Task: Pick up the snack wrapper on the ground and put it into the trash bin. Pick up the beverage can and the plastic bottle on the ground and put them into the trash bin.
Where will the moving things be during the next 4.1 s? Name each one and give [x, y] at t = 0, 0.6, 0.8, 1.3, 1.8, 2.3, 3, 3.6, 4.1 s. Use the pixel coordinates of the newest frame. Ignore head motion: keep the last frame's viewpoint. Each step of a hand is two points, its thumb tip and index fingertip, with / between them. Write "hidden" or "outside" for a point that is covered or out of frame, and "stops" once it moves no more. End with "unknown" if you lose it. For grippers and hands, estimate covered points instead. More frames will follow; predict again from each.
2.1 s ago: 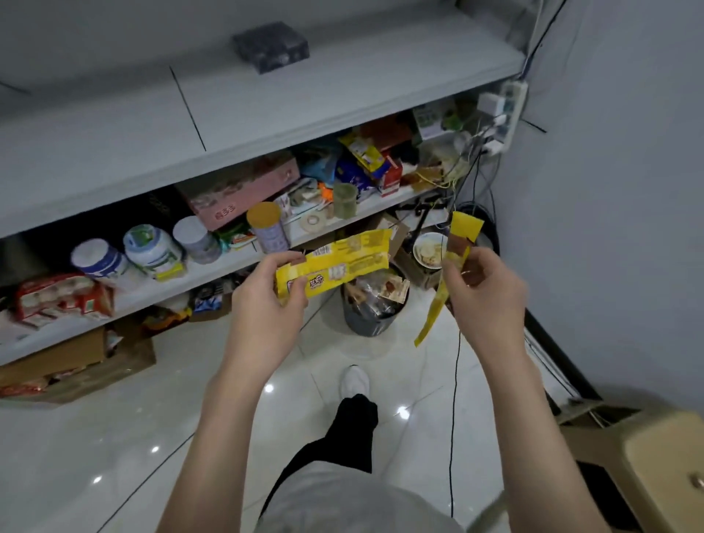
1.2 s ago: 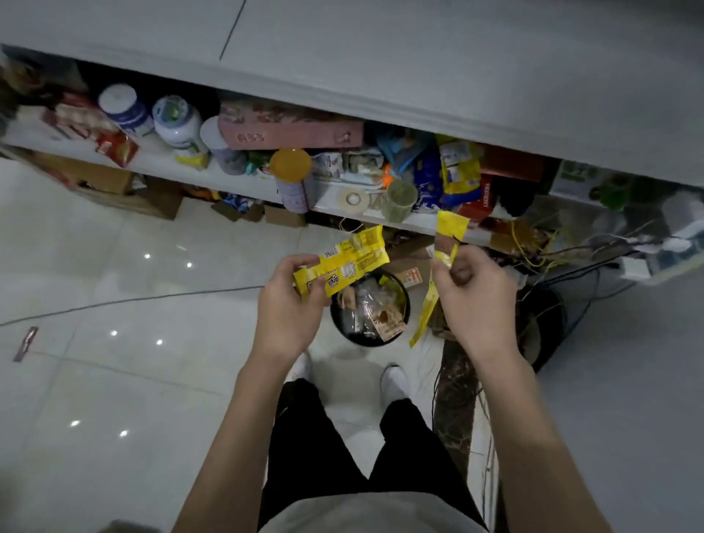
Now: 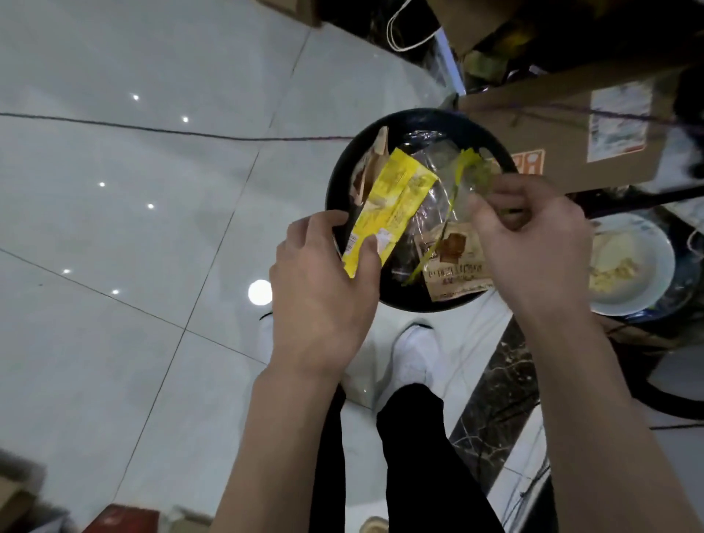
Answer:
wide yellow snack wrapper: [388, 209] [373, 214] stops
narrow torn yellow wrapper: [453, 203] outside outside hidden hidden hidden hidden hidden hidden

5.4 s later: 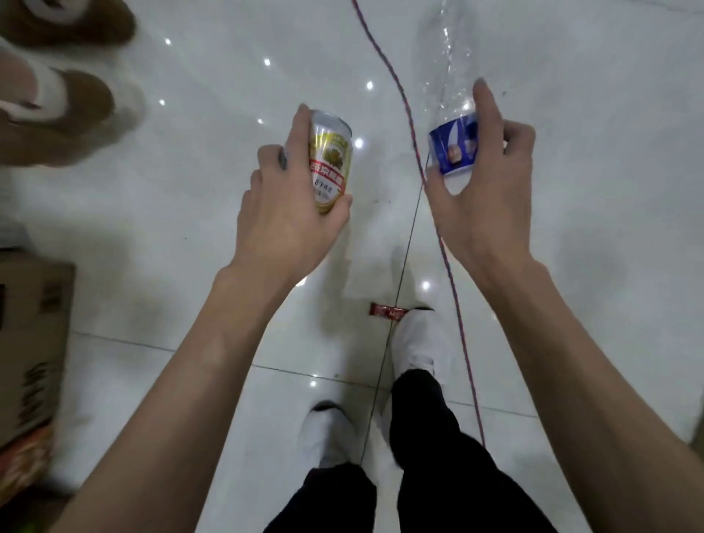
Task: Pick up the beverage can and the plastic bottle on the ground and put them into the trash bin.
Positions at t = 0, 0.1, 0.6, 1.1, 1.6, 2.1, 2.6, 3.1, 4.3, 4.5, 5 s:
silver and yellow beverage can: [328, 159] [328, 131] hidden hidden hidden hidden hidden hidden outside outside outside
clear plastic bottle with blue label: [452, 104] [522, 43] hidden hidden hidden hidden hidden hidden outside outside outside
left hand: [350, 195]/[302, 105] [359, 185]/[281, 30] unknown
right hand: [437, 171]/[489, 88] [488, 151]/[593, 6] unknown

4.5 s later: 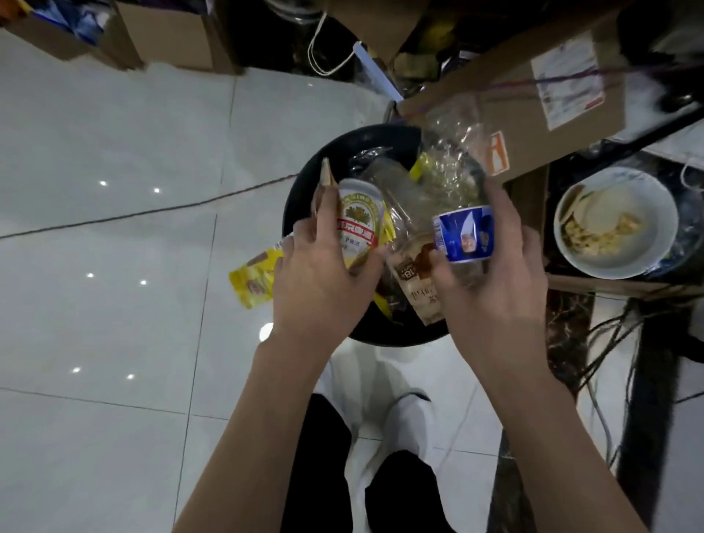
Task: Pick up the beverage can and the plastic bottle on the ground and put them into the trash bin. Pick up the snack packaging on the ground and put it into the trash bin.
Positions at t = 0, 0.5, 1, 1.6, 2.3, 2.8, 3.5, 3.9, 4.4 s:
silver and yellow beverage can: [357, 223] [354, 222] [337, 261] [337, 261] hidden hidden hidden hidden hidden
clear plastic bottle with blue label: [459, 196] [414, 220] [387, 236] stops
left hand: [387, 244]/[328, 179] [387, 240]/[324, 192] [343, 241]/[280, 199] unknown
right hand: [438, 254]/[491, 182] [412, 284]/[444, 215] [424, 284]/[498, 188] unknown

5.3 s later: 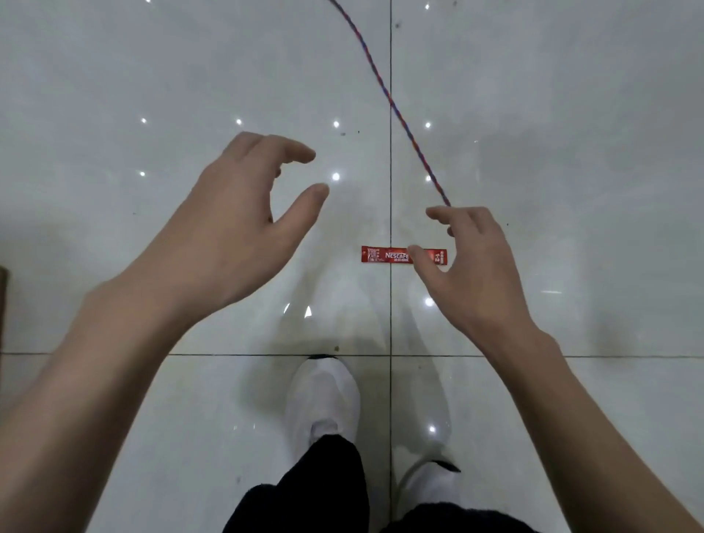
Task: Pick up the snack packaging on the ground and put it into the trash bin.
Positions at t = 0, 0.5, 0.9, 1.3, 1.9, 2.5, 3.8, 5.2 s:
red stick sachet: [404, 256] [385, 253] [440, 207] hidden hidden hidden hidden hidden
left hand: [319, 183]/[312, 151] [330, 245]/[324, 222] [313, 197]/[305, 163] unknown
right hand: [414, 249]/[429, 213] [394, 265]/[399, 254] [452, 223]/[451, 213] unknown

